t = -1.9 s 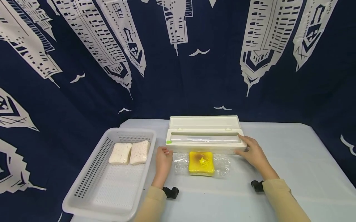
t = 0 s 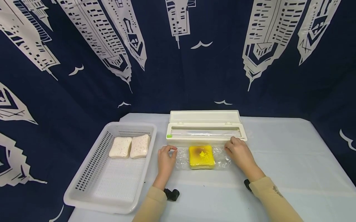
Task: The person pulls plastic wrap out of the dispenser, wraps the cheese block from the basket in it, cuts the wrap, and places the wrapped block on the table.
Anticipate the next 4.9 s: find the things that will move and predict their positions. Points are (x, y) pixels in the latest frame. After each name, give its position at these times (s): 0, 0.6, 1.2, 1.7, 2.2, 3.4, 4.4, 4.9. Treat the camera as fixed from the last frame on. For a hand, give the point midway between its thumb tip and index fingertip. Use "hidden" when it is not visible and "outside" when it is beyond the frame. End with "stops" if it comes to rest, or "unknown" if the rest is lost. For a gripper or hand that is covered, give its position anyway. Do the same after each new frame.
yellow cheese block in plastic wrap: (202, 157) (202, 157) (202, 158) (200, 157) (201, 160) (207, 182) stops
left hand: (180, 151) (181, 155) (194, 151) (191, 164) (199, 168) (198, 174) (205, 166) (205, 167)
right hand: (230, 148) (230, 153) (214, 148) (211, 148) (210, 151) (220, 177) (216, 167) (214, 165)

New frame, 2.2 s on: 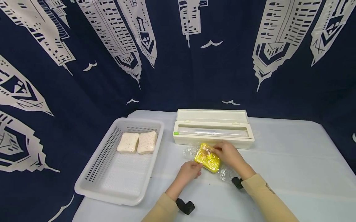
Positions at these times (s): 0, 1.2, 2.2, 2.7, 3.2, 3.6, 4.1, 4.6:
yellow cheese block in plastic wrap: (208, 158) (213, 180) stops
left hand: (205, 166) (204, 172) (211, 165) (211, 165) (213, 167) (212, 170) (213, 174) (205, 178)
right hand: (216, 150) (226, 176) (222, 166) (221, 164) (219, 170) (218, 172) (220, 175) (226, 178)

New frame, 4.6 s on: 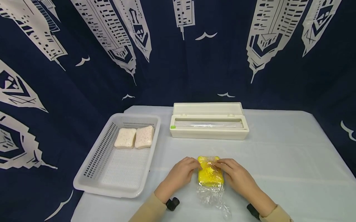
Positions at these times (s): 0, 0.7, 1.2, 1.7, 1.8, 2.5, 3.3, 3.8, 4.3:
left hand: (202, 169) (209, 192) (212, 189) (213, 181) (213, 179) (213, 171) (205, 169) (205, 158) (216, 159)
right hand: (223, 169) (224, 192) (221, 193) (216, 186) (216, 184) (216, 174) (219, 167) (224, 170) (223, 189)

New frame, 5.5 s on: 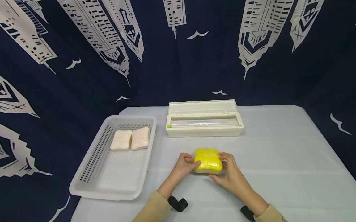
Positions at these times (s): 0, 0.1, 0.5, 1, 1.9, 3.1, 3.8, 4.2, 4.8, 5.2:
yellow cheese block in plastic wrap: (208, 161) (209, 164) (209, 168) (209, 167) (219, 163) (273, 143) (271, 144) (275, 141) stops
left hand: (200, 160) (201, 164) (202, 168) (203, 170) (193, 161) (195, 165) (190, 155) (190, 144) (192, 135) (179, 124)
right hand: (220, 167) (220, 167) (221, 168) (218, 168) (227, 164) (284, 145) (276, 142) (241, 144) (227, 134) (239, 124)

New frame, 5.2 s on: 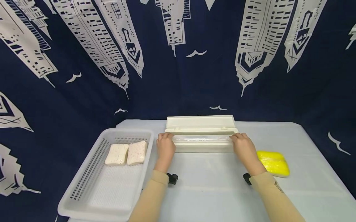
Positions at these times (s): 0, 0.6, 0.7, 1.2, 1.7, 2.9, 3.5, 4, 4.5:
clear plastic wrap sheet: (202, 139) (201, 139) (201, 139) (202, 139) (201, 138) (205, 122) (205, 118) (207, 114) (208, 110)
left hand: (177, 138) (177, 137) (178, 136) (180, 136) (179, 134) (177, 113) (175, 104) (174, 96) (170, 87)
right hand: (236, 139) (234, 138) (234, 138) (232, 137) (230, 137) (242, 109) (248, 100) (257, 89) (264, 78)

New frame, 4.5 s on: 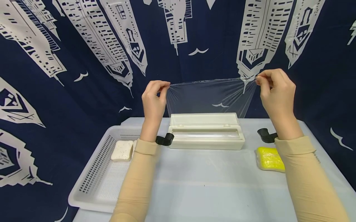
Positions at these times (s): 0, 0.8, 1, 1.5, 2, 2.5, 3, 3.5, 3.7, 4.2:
clear plastic wrap sheet: (209, 106) (208, 112) (209, 120) (208, 150) (208, 172) (208, 177) stops
left hand: (172, 85) (167, 99) (166, 113) (164, 153) (171, 196) (171, 210) (173, 211) (173, 212) (174, 212) (172, 203)
right hand: (264, 74) (270, 94) (273, 112) (273, 174) (264, 210) outside outside outside stops

